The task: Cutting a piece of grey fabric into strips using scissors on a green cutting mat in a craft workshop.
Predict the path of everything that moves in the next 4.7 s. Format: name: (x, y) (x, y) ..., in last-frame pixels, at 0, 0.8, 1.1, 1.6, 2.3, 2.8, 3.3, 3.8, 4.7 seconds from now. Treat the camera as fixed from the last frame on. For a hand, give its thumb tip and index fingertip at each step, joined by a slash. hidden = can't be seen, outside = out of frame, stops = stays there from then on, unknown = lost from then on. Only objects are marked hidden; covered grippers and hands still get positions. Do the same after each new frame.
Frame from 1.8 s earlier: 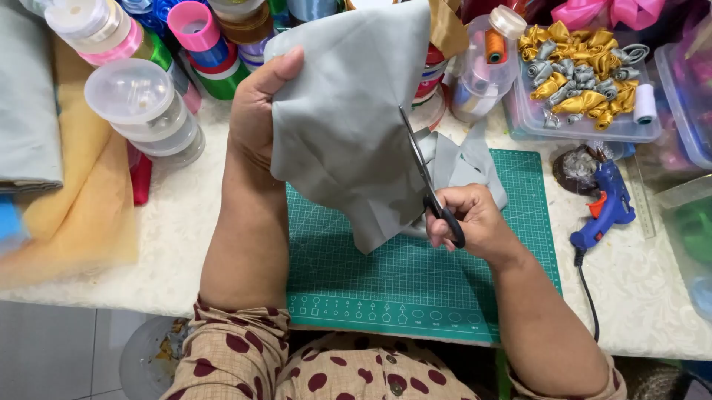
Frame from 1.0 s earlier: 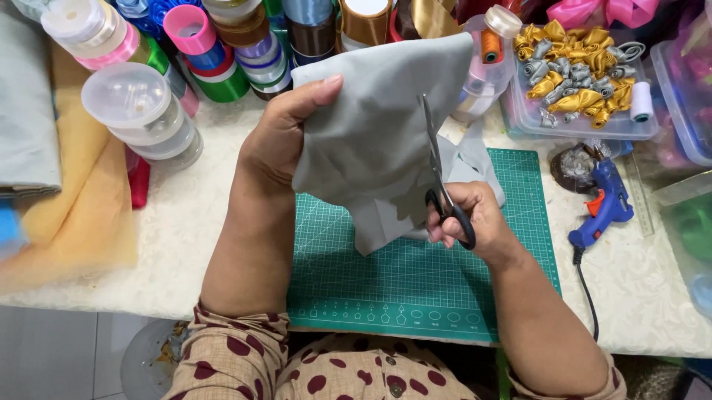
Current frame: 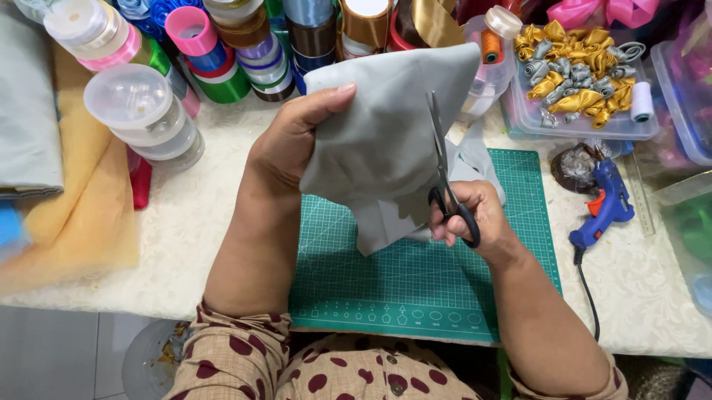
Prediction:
grey fabric piece: (384, 131) (395, 133) (393, 131) (376, 114) (401, 118) (395, 115) (386, 102) (407, 116) (408, 110)
left hand: (350, 89)/(372, 103) (364, 99)/(383, 110) (360, 99)/(383, 111) (323, 71)/(369, 69) (357, 80)/(395, 86) (352, 77)/(390, 83) (334, 59)/(381, 58) (362, 75)/(401, 77) (363, 73)/(403, 82)

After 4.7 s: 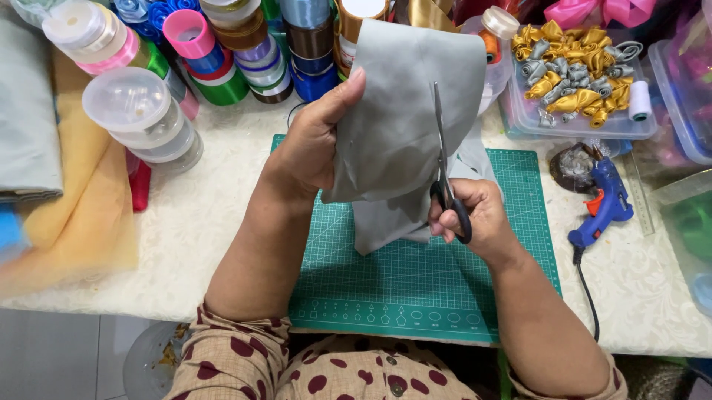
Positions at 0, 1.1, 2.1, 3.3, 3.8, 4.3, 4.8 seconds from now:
grey fabric piece: (405, 111) (401, 121) (406, 123) (402, 134) (399, 133) (413, 153) (413, 155)
left hand: (359, 75)/(399, 83) (371, 80)/(396, 73) (378, 88)/(403, 81) (389, 103)/(419, 84) (381, 94)/(405, 70) (413, 105)/(438, 84) (412, 107)/(438, 88)

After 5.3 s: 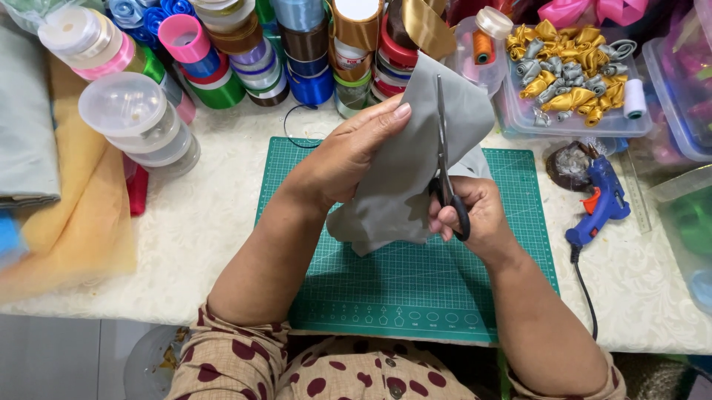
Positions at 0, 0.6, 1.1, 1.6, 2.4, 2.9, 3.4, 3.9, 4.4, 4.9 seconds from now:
black-handled scissors: (444, 171) (425, 183) (430, 178) (429, 176) (432, 174) (428, 171) (459, 168) (623, 72) (502, 53) (553, 46)
grey fabric piece: (407, 156) (397, 157) (400, 165) (401, 164) (403, 169) (400, 172) (394, 182) (452, 141) (391, 118) (425, 110)
left hand: (405, 109)/(430, 90) (395, 103)/(421, 76) (406, 107)/(426, 84) (407, 105)/(421, 82) (408, 114)/(432, 92) (406, 113)/(431, 90) (404, 92)/(450, 76) (385, 145)/(434, 160) (357, 53)/(369, 52) (436, 83)/(435, 75)
right hand: (436, 213)/(430, 213) (420, 228)/(427, 228) (425, 223)/(420, 220) (426, 221)/(419, 217) (429, 218)/(424, 221) (421, 212)/(425, 219) (407, 204)/(426, 209) (577, 50)/(576, 82) (527, 68)/(443, 75) (459, 78)/(480, 73)

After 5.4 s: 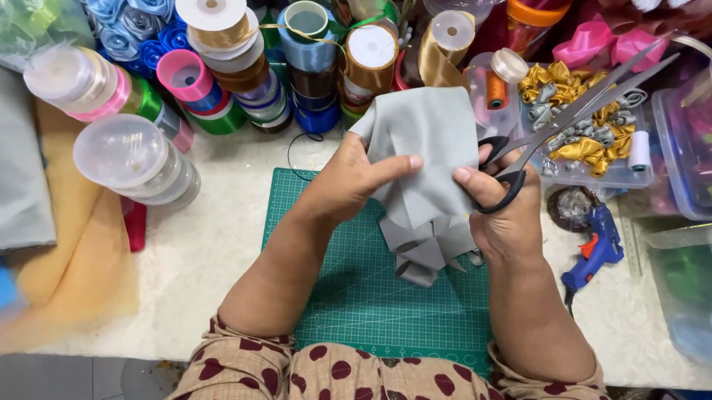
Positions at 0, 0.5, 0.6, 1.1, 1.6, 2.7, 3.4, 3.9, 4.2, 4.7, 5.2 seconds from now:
black-handled scissors: (545, 133) (450, 161) (422, 176) (407, 201) (409, 197) (404, 196) stops
grey fabric piece: (423, 150) (350, 101) (318, 92) (307, 92) (316, 93) (316, 95) (314, 91) stops
left hand: (442, 165)/(430, 129) (375, 142)/(350, 97) (349, 125)/(318, 85) (352, 134)/(329, 86) (359, 139)/(338, 90) (355, 142)/(336, 96) (356, 131)/(332, 87) (356, 130)/(332, 86) (359, 127)/(335, 80) (342, 121)/(323, 78) (345, 124)/(324, 78)
right hand: (454, 166)/(474, 157) (432, 215)/(412, 192) (428, 237)/(394, 206) (416, 251)/(394, 229) (412, 249)/(408, 238) (401, 242)/(416, 238) (398, 242)/(412, 239) (402, 249)/(414, 241) (409, 253)/(406, 243) (420, 252)/(415, 246) (414, 252)/(416, 245)

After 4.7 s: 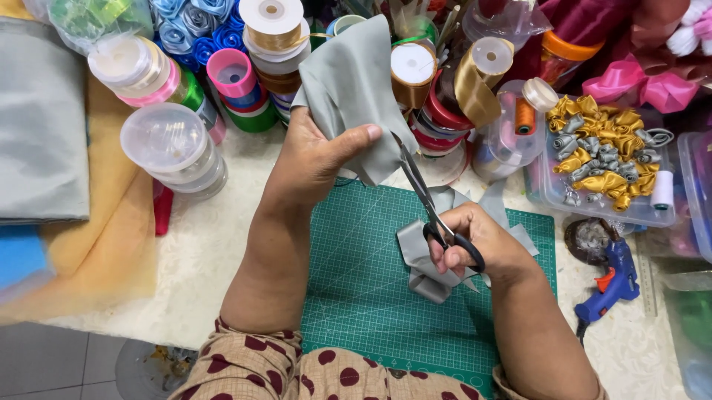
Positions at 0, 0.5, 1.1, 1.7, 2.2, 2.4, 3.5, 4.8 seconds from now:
grey fabric piece: (354, 96) (356, 98) (383, 106) (387, 105) (384, 105) (383, 105) (373, 110) (372, 109)
left hand: (384, 131)/(368, 90) (386, 135)/(369, 90) (414, 158)/(403, 116) (422, 154)/(411, 120) (422, 146)/(407, 114) (420, 147)/(407, 116) (428, 137)/(413, 136) (402, 154)/(392, 131)
right hand: (443, 266)/(435, 260) (437, 265)/(436, 260) (439, 258)/(431, 252) (423, 249)/(424, 246) (419, 244)/(424, 244) (419, 245)/(425, 245) (427, 255)/(425, 248) (418, 252)/(428, 251)

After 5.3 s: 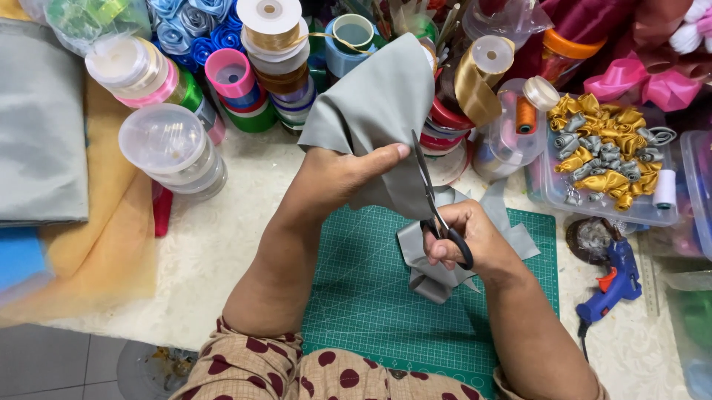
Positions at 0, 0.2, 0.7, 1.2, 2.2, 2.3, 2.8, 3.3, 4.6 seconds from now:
grey fabric piece: (376, 116) (381, 117) (372, 117) (360, 107) (373, 113) (374, 113) (357, 107) (374, 114) (358, 109)
left hand: (419, 150)/(397, 113) (417, 157)/(399, 123) (410, 155)/(396, 122) (396, 131)/(377, 105) (414, 140)/(390, 113) (415, 141)/(391, 113) (392, 133)/(370, 108) (412, 147)/(389, 122) (405, 124)/(375, 108)

